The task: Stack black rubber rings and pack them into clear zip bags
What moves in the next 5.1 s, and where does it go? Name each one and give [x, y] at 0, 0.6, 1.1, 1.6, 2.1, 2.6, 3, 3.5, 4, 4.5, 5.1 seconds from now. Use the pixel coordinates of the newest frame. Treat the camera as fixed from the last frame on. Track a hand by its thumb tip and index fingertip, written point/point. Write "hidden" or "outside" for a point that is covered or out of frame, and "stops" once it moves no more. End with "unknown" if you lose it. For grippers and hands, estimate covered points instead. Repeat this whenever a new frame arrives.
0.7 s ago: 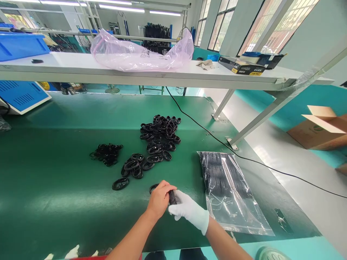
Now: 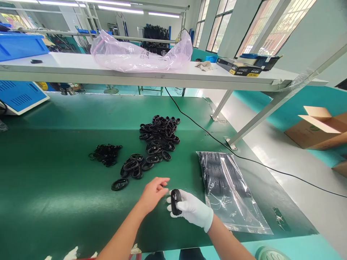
stack of black rubber rings: [176, 202] [176, 196] [173, 196] [174, 196] [173, 197] [173, 197] [173, 196] [171, 196] [171, 196] [171, 196] [169, 198]
left hand: [165, 189]/[169, 181] [160, 195]/[159, 183] [171, 208]/[170, 184] [173, 208]/[172, 185] [127, 171]/[127, 169] [160, 204]/[160, 193] [163, 213]/[165, 189] [167, 209]/[167, 187] [152, 187]/[152, 179] [156, 207]/[156, 206] [155, 214]/[161, 192]
right hand: [180, 205]/[172, 194] [173, 197]/[176, 187] [174, 195]/[175, 186] [173, 195]/[175, 186] [172, 197]/[176, 187] [173, 197]/[176, 186] [172, 197]/[176, 186] [173, 197]/[176, 186] [169, 198]/[176, 188] stops

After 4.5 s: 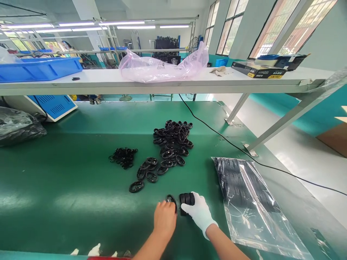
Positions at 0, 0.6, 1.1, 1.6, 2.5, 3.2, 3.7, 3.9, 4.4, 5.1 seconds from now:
left hand: [173, 212]/[173, 211] [172, 218]/[176, 196] [180, 215]/[180, 193] [174, 200]/[175, 186] [164, 204]/[164, 184] [177, 216]/[177, 192] [178, 216]/[177, 193] [179, 218]/[176, 195] [181, 219]/[177, 196] [175, 212]/[176, 195]
right hand: [185, 204]/[191, 193] [185, 204]/[191, 193] [186, 203]/[191, 192] [184, 201]/[194, 192] [184, 201]/[193, 193] [185, 201]/[193, 193] [180, 203]/[198, 187] [181, 207]/[196, 185] [181, 206]/[198, 188] [177, 203]/[195, 187]

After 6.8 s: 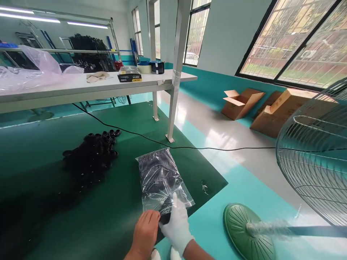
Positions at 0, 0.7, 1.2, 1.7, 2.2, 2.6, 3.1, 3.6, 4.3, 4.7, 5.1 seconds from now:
stack of black rubber rings: [166, 212] [170, 197] [171, 195] [171, 197] hidden hidden hidden hidden hidden hidden hidden
clear zip bag of rings: [162, 182] [161, 184] [162, 185] [163, 186] [164, 186] [165, 186] [165, 187] [164, 188] [164, 188] [165, 189] [167, 189]
left hand: [156, 215]/[159, 218] [169, 232]/[168, 210] [170, 235]/[168, 213] [170, 213]/[170, 202] [171, 213]/[170, 204] [175, 210]/[172, 200] [174, 212]/[171, 204] [174, 212]/[168, 206] [174, 213]/[167, 203] [189, 224]/[193, 210] [191, 214]/[195, 203]
right hand: [165, 218]/[175, 193] [170, 200]/[185, 184] [172, 198]/[185, 184] [171, 202]/[185, 185] [185, 206]/[188, 189] [195, 213]/[194, 194] [198, 215]/[193, 201] [195, 219]/[190, 203] [198, 207]/[198, 200] [198, 199]/[197, 204] [198, 200]/[199, 206]

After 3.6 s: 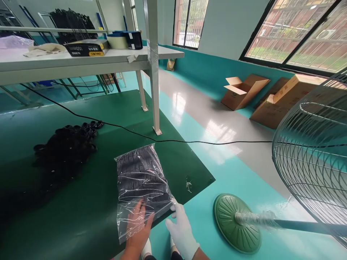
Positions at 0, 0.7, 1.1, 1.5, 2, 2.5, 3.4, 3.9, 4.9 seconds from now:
left hand: [151, 213]/[147, 206] [151, 214]/[145, 203] [165, 228]/[172, 211] [169, 216]/[175, 203] [151, 218]/[146, 205] [155, 212]/[153, 202] [153, 213]/[156, 202] [153, 230]/[153, 211] [143, 246]/[147, 224]
right hand: [172, 222]/[170, 204] [176, 209]/[178, 201] [177, 201]/[176, 206] [178, 201]/[177, 208] [172, 227]/[160, 219] [171, 220]/[162, 207] [162, 217]/[152, 201] [165, 220]/[154, 200] [158, 220]/[150, 213]

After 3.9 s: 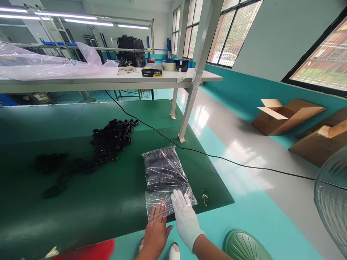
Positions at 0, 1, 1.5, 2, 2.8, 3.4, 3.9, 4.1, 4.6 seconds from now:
stack of black rubber rings: hidden hidden hidden hidden [88, 183] [82, 197] [65, 197] stops
left hand: [166, 223]/[169, 205] [155, 231]/[163, 213] [143, 251]/[155, 237] [49, 212]/[56, 206] [49, 212]/[53, 208] [53, 200]/[59, 198] [65, 197]/[76, 189] [67, 197]/[76, 192] [55, 196]/[66, 188]
right hand: [178, 217]/[171, 196] [173, 215]/[166, 206] [173, 233]/[165, 230] [117, 216]/[116, 214] [89, 189]/[88, 189] [76, 202]/[84, 194] [48, 203]/[61, 197] [45, 205]/[59, 198] [59, 201]/[74, 193]

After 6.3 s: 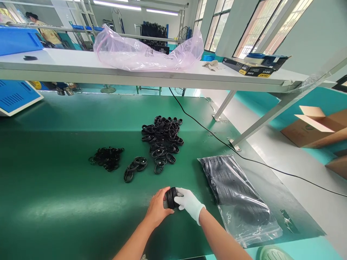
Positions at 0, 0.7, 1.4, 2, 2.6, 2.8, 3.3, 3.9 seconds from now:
left hand: [171, 210]/[170, 188] [171, 210]/[170, 188] [172, 211]/[171, 188] [167, 203]/[169, 201] [162, 196]/[166, 190] [168, 212]/[170, 186] [159, 212]/[161, 191] [170, 210]/[169, 187]

